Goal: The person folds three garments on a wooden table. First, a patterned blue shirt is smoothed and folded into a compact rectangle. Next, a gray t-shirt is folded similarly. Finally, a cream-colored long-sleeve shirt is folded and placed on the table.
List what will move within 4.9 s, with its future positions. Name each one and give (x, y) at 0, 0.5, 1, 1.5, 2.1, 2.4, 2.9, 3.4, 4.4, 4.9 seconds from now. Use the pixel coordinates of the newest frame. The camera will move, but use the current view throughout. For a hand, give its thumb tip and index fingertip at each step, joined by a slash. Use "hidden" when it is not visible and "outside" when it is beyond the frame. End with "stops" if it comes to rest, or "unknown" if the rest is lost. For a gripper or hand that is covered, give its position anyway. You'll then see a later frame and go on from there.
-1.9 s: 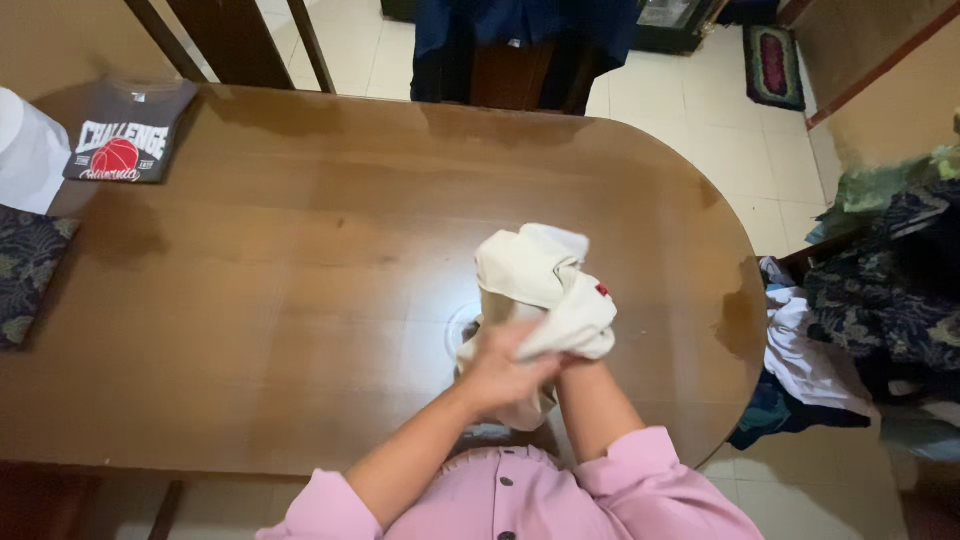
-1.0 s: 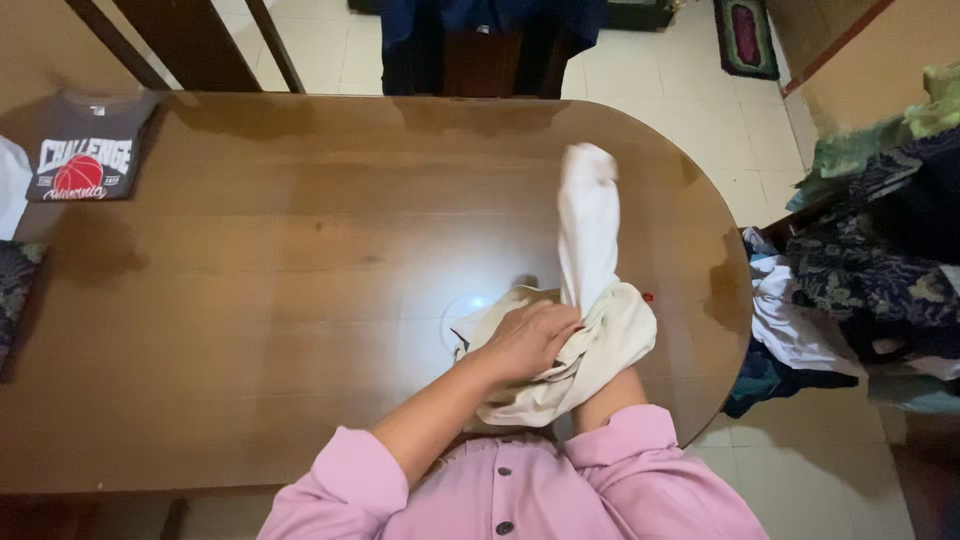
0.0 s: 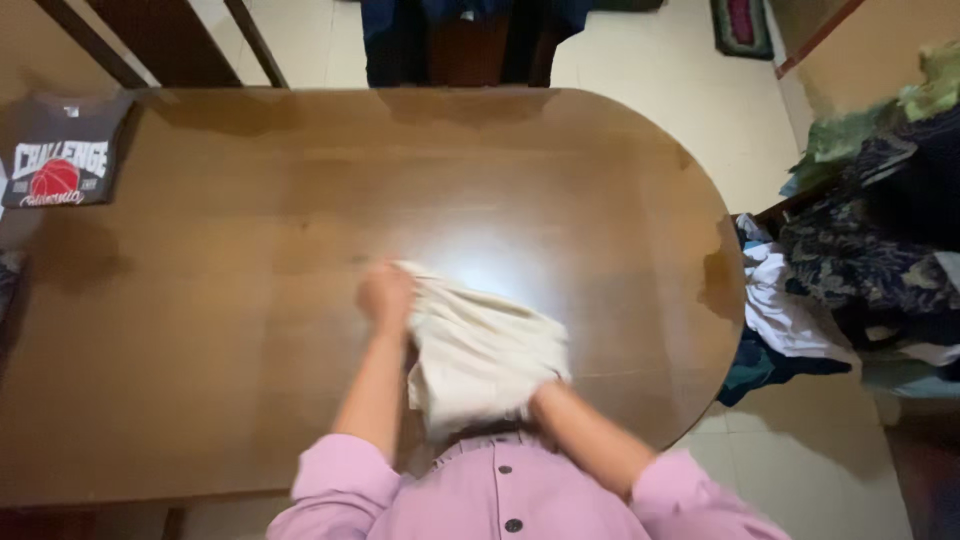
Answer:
cream long-sleeve shirt with white sleeves: (480, 348) (467, 325) (426, 334) (420, 330) (423, 282) (434, 316) (430, 252) (438, 256) (440, 263) (442, 255)
left hand: (396, 268)/(399, 271) (443, 289)/(444, 288) (302, 286)/(308, 320) (357, 367)/(298, 360) (262, 364)/(275, 362) (177, 328)/(207, 322) (396, 326)/(398, 292) (425, 341)/(430, 305) (429, 325)/(427, 324) (418, 319)/(423, 309)
right hand: (457, 361)/(448, 338) (487, 331)/(475, 318) (644, 295)/(640, 292) (498, 308)/(493, 286) (602, 233)/(600, 229) (696, 254)/(683, 250) (493, 286)/(490, 287) (497, 366)/(495, 361) (505, 356)/(500, 355) (465, 349)/(467, 339)

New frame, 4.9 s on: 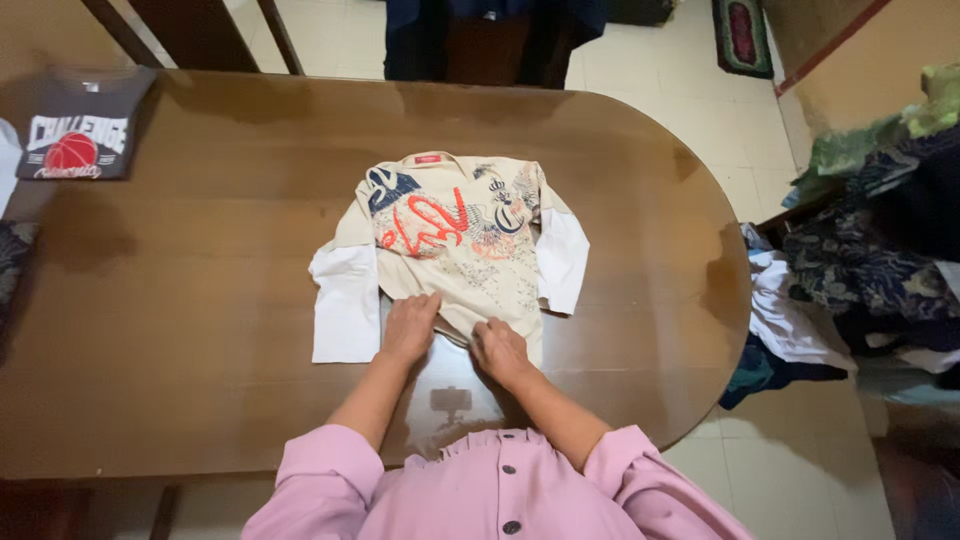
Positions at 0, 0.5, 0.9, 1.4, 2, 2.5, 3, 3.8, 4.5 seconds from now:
cream long-sleeve shirt with white sleeves: (454, 251) (444, 243) (449, 244) (441, 248) (265, 276) (409, 243) (421, 244) (433, 284) (438, 282)
left hand: (429, 313)/(435, 304) (342, 285)/(350, 260) (300, 254)/(306, 253) (231, 199)/(244, 196) (23, 177)/(55, 123) (493, 181)/(476, 151) (311, 311)/(285, 309) (313, 367)/(314, 363) (304, 260)/(289, 256)
right hand: (474, 344)/(476, 335) (605, 271)/(594, 257) (617, 240)/(609, 221) (631, 159)/(621, 127) (430, 387)/(401, 398) (562, 328)/(550, 320) (538, 320)/(551, 318) (564, 325)/(583, 309) (558, 246)/(566, 230)

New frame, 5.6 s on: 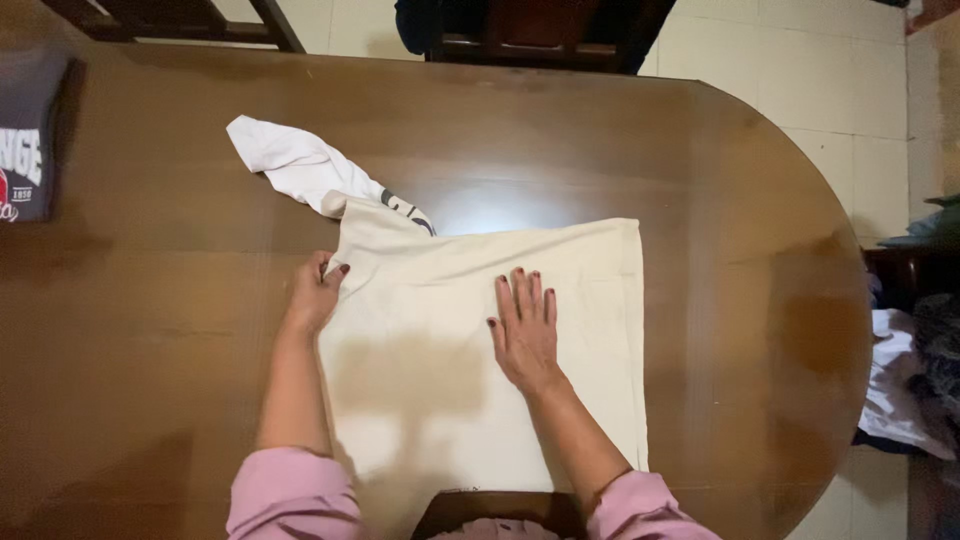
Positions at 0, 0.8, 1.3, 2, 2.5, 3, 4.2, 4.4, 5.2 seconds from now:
cream long-sleeve shirt with white sleeves: (480, 353) (475, 373) (481, 380) (468, 343) (478, 355) (483, 416) (462, 410) (461, 431) (484, 452)
left hand: (341, 269)/(337, 263) (365, 440)/(332, 406) outside/(326, 531) (308, 353)/(312, 344) (325, 391)/(307, 384) (330, 472)/(311, 453) (381, 432)/(326, 411) (376, 439)/(344, 422) (348, 489)/(349, 482)
right hand: (499, 320)/(512, 278) (592, 435)/(626, 399) (554, 504)/(555, 486) (634, 369)/(635, 372) (649, 382)/(649, 395) (647, 456)/(663, 454) (482, 241)/(483, 257) (498, 263)/(501, 283) (611, 447)/(632, 427)

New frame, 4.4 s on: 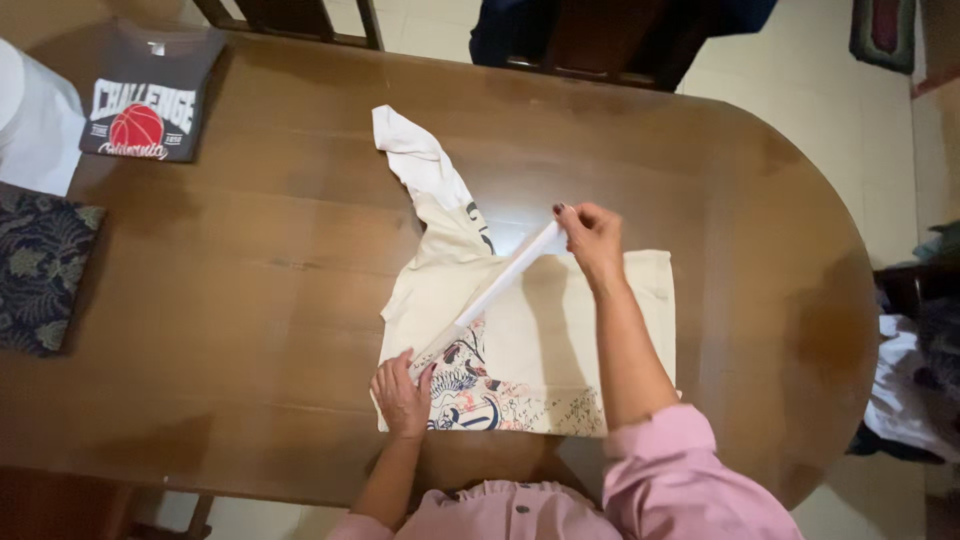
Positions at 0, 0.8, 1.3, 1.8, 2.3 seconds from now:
cream long-sleeve shirt with white sleeves: (522, 339) (540, 358) (545, 369) stops
left hand: (431, 369)/(407, 349) (405, 408)/(409, 398) (484, 413)/(482, 373) (455, 429)/(448, 385) (430, 295)/(408, 286)
right hand: (560, 209)/(560, 227) (640, 391)/(659, 375) (538, 414)/(553, 375) (601, 412)/(624, 377) (646, 337)/(645, 320)

